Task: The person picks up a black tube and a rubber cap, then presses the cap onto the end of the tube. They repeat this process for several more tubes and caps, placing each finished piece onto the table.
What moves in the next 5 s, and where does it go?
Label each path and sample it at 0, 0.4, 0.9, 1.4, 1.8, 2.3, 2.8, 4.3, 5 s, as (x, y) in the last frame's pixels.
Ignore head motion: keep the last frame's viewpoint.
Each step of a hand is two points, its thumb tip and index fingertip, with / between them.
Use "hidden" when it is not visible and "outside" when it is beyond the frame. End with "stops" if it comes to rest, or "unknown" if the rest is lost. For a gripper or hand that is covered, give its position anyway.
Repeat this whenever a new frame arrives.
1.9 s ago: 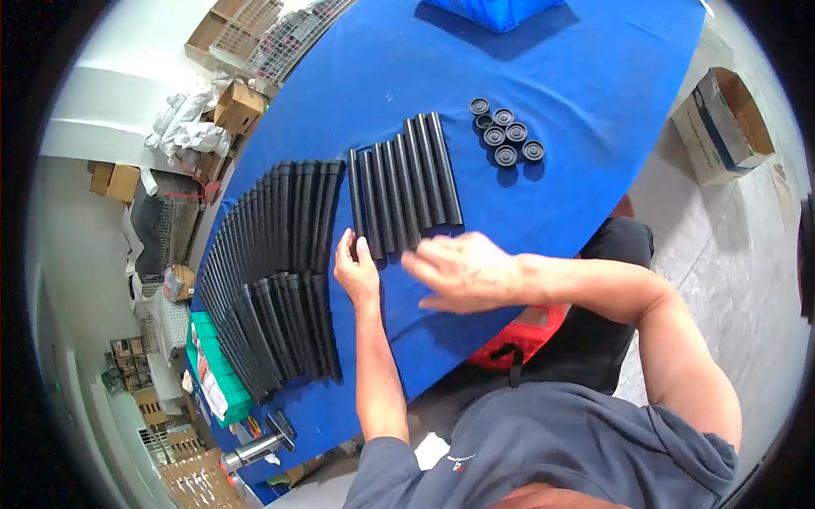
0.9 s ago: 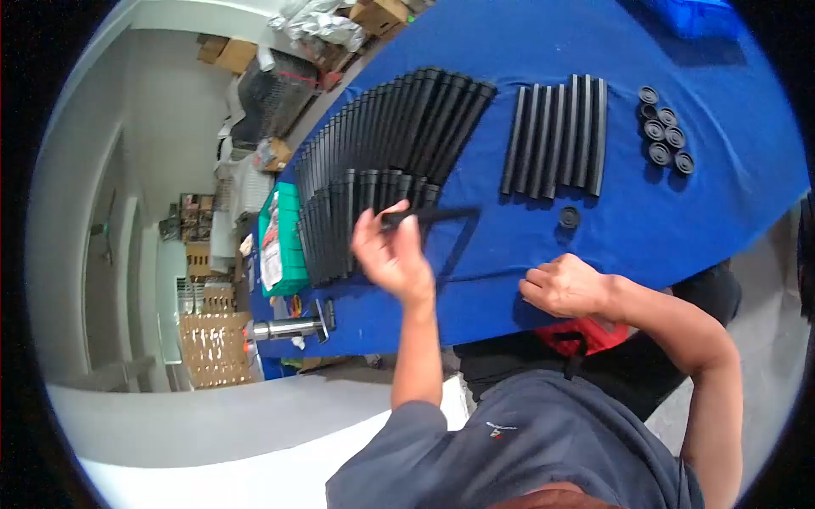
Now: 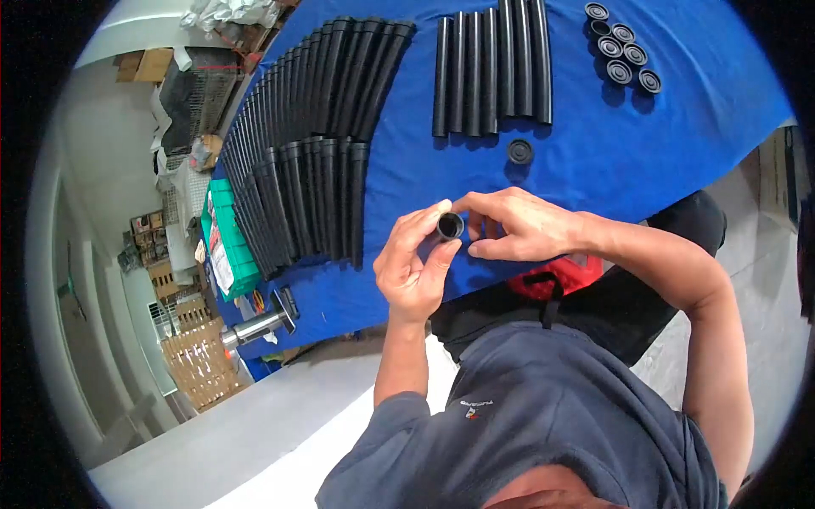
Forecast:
black tube: (450, 228) (471, 217) (470, 243) (421, 236) (451, 235) (466, 247) (475, 254) (445, 208) (426, 198)
left hand: (461, 242)/(438, 212) (469, 234)/(450, 201) (453, 271)/(447, 252) (437, 266)/(438, 237) (469, 272)/(462, 265) (458, 272)/(444, 249) (448, 274)/(454, 255) (454, 220)/(458, 178) (459, 200)/(447, 175)
right hand: (478, 250)/(459, 215) (487, 231)/(457, 197) (485, 255)/(464, 235) (478, 268)/(460, 229) (481, 244)/(465, 223) (488, 259)/(453, 239) (490, 271)/(462, 255) (486, 196)/(480, 187) (527, 174)/(506, 150)

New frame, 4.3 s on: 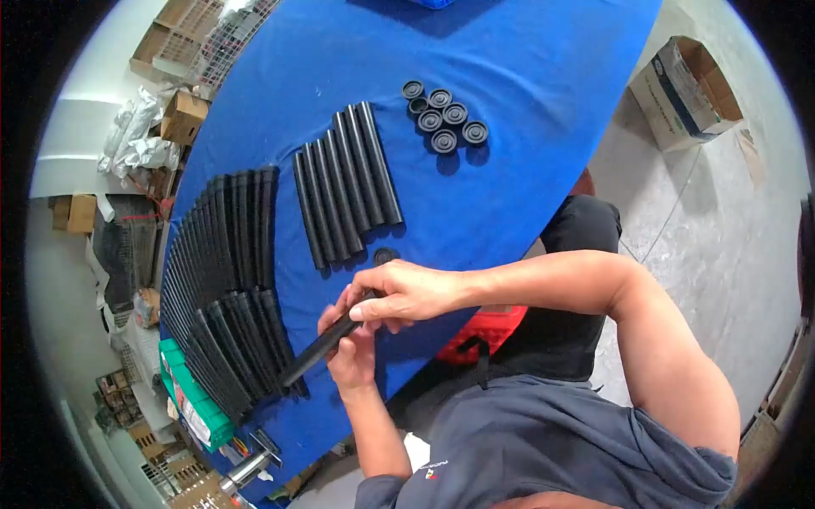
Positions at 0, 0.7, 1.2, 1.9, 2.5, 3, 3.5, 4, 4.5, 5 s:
black tube: (329, 340) (324, 327) (320, 328) (321, 329) (320, 330) (324, 322) (335, 321) stops
black rubber cap: (385, 257) (387, 254) (386, 275) (380, 284) (377, 285) (387, 279) (393, 282) (392, 281) (393, 281) (390, 294)
left hand: (343, 344)/(335, 307) (349, 322)/(334, 303) (339, 321)/(329, 302) (341, 318)/(331, 303) (341, 317)/(333, 304) (330, 323)/(322, 299) (323, 332)/(320, 316) (325, 331)/(319, 318) (333, 336)/(322, 326) (327, 332)/(317, 316)
right hand: (356, 318)/(356, 308) (396, 276)/(370, 264) (386, 292)/(374, 268) (377, 303)/(361, 284) (378, 303)/(358, 286) (375, 307)/(368, 285) (386, 303)/(373, 283) (383, 307)/(372, 284) (380, 307)/(377, 295) (382, 308)/(363, 292)

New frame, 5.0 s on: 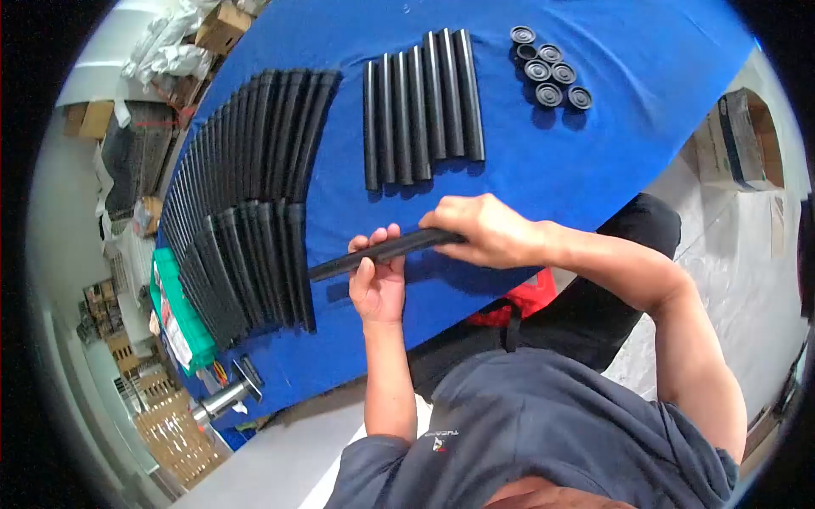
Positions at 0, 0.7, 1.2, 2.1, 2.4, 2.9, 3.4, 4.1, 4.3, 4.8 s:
black rubber cap: (451, 235) (450, 239) (448, 243) (445, 242) (449, 242) (440, 246) (444, 245) (446, 250) (432, 251) (449, 246)
right hand: (443, 249)/(427, 226) (441, 254)/(439, 234) (442, 259)/(436, 243) (442, 256)/(434, 237) (441, 262)/(433, 242) (440, 262)/(431, 234) (443, 258)/(441, 239) (438, 264)/(444, 246) (438, 265)/(440, 245) (439, 263)/(431, 241)

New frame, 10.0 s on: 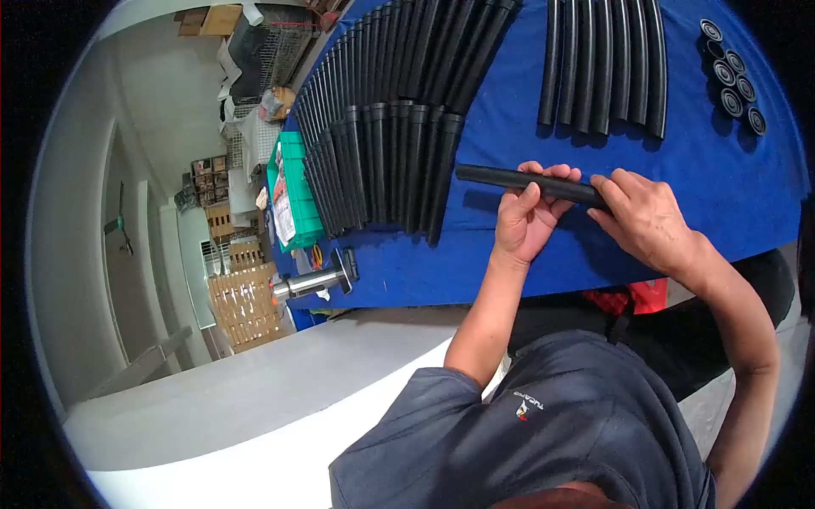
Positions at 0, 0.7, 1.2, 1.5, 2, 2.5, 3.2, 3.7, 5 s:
black rubber cap: (602, 200) (611, 206) (601, 199) (601, 199) (614, 204) (613, 203) (620, 191) (613, 194) (605, 201)
right hand: (595, 215)/(609, 200) (597, 221)/(605, 201) (594, 213)/(605, 195) (592, 216)/(604, 196) (597, 214)/(611, 210) (596, 215)/(609, 207) (610, 226)/(608, 178) (622, 227)/(614, 178) (591, 214)/(598, 200)

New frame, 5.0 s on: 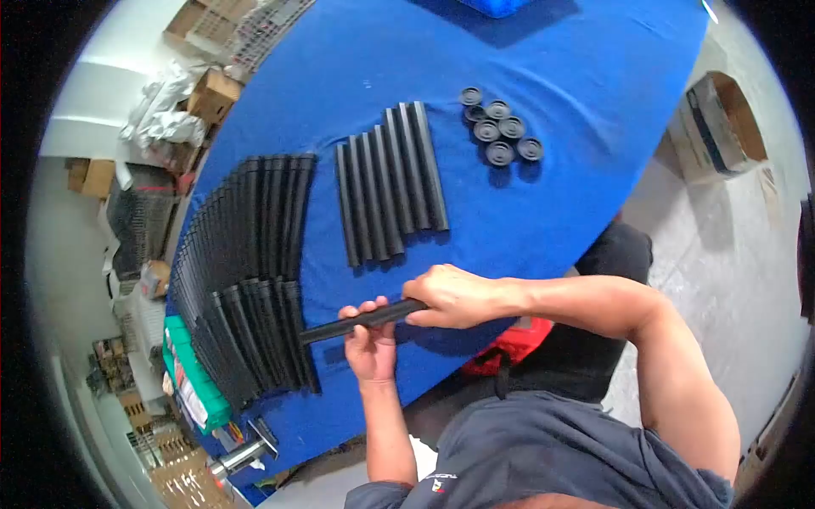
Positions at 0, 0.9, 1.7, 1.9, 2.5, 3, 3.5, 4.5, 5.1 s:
black tube: (367, 319) (366, 322) (387, 343) (357, 351) (251, 325) (251, 326) hidden hidden hidden
black rubber cap: (422, 304) (425, 306) (433, 314) (388, 316) (240, 290) (240, 290) hidden hidden hidden
black rubber cap: (499, 154) (499, 154) (499, 154) (499, 154) (499, 154) (499, 154) (499, 154) (383, 292) (393, 307)
left hand: (360, 333)/(352, 312) (366, 326)/(360, 308) (401, 353)/(389, 331) (358, 359)/(343, 344) (255, 326)/(242, 322) (258, 330)/(241, 324) (365, 252)/(354, 242) (392, 293)/(377, 272) (410, 311)/(377, 285)
right hand: (417, 320)/(421, 304) (418, 320)/(424, 303) (432, 332)/(415, 315) (433, 327)/(410, 302) (433, 322)/(421, 302) (431, 325)/(423, 307) (436, 339)/(433, 322) (451, 363)/(449, 345) (450, 362)/(449, 348)

